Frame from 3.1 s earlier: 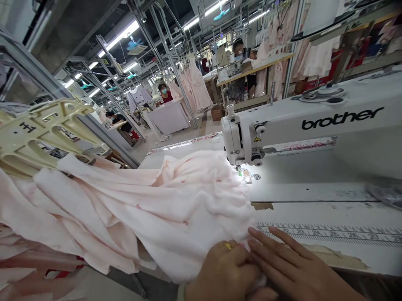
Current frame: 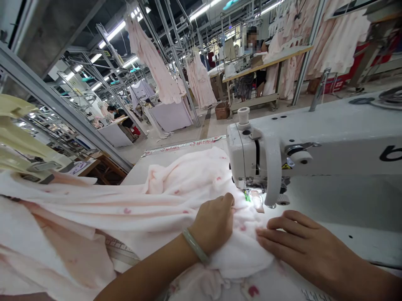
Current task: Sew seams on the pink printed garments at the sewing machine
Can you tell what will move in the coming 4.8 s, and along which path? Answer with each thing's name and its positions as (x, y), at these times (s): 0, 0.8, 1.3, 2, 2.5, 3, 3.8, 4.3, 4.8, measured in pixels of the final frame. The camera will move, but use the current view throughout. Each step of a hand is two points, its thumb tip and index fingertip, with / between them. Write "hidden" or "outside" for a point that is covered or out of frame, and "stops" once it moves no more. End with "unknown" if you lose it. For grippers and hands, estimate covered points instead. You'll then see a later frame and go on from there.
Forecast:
large pink printed garment: (179, 201) (181, 197) (182, 199) (185, 197) (186, 198) (184, 197) (183, 192) (181, 190) (181, 194)
left hand: (230, 211)/(231, 207) (227, 193)/(236, 197) (241, 222)/(244, 223) (252, 226)/(245, 217) (248, 223)/(250, 224) (248, 224)/(249, 223) (244, 212)/(244, 215) (243, 206)/(241, 211) (244, 229)/(245, 220)
right hand: (277, 247)/(257, 243) (258, 222)/(251, 225) (263, 217)/(256, 220) (269, 234)/(269, 244) (273, 232)/(270, 245) unknown

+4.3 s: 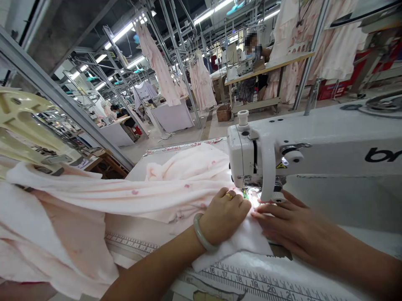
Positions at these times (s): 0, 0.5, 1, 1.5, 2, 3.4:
left hand: (242, 205)/(240, 210) (242, 226)/(243, 217) (248, 227)/(248, 229) (247, 225)/(245, 228) (244, 220)/(245, 220) (235, 211)/(243, 199)
right hand: (265, 227)/(247, 218) (271, 270)/(256, 269) (272, 278)/(256, 267) (270, 264)/(255, 261) (268, 231)/(259, 234) (260, 224)/(248, 208)

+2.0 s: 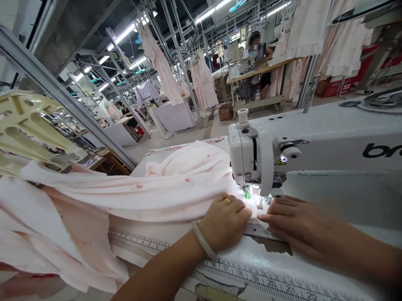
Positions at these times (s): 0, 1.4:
left hand: (245, 217)/(247, 217) (236, 209)/(245, 197)
right hand: (268, 227)/(260, 230) (261, 221)/(249, 205)

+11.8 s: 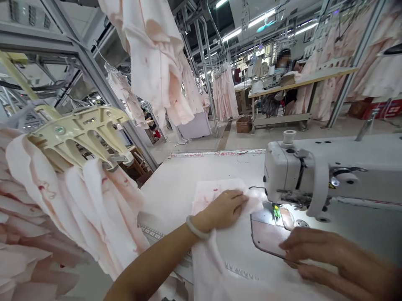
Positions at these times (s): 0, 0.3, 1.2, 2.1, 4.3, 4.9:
small pink ruffled fabric piece: (212, 234) (226, 230) (223, 225) (227, 228) (213, 242) (214, 231)
left hand: (244, 207)/(252, 202) (261, 246)/(272, 238) (261, 226)/(272, 219) (261, 222)/(274, 221) (254, 208)/(272, 214) (243, 195)/(257, 197)
right hand: (303, 258)/(284, 247) (301, 276)/(278, 250) (298, 243)/(283, 231) (305, 244)/(290, 228) unknown

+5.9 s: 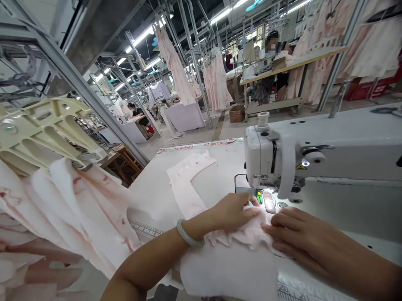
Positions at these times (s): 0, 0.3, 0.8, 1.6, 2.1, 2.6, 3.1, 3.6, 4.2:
small pink ruffled fabric piece: (223, 234) (223, 234) (224, 228) (224, 219) (224, 216) (224, 215) (225, 212) (223, 206) (218, 201)
left hand: (260, 212)/(258, 209) (254, 212)/(253, 206) (250, 219)/(260, 211) (252, 213)/(258, 208) (253, 210)/(260, 210) (251, 214)/(260, 218) (249, 208)/(260, 207) (243, 201)/(256, 200) (194, 185)/(192, 183)
right hand: (274, 242)/(266, 239) (273, 239)/(260, 229) (275, 230)/(258, 213) (284, 221)/(264, 220) (286, 218)/(267, 214) (288, 216)/(272, 217) (276, 224)/(264, 208) unknown

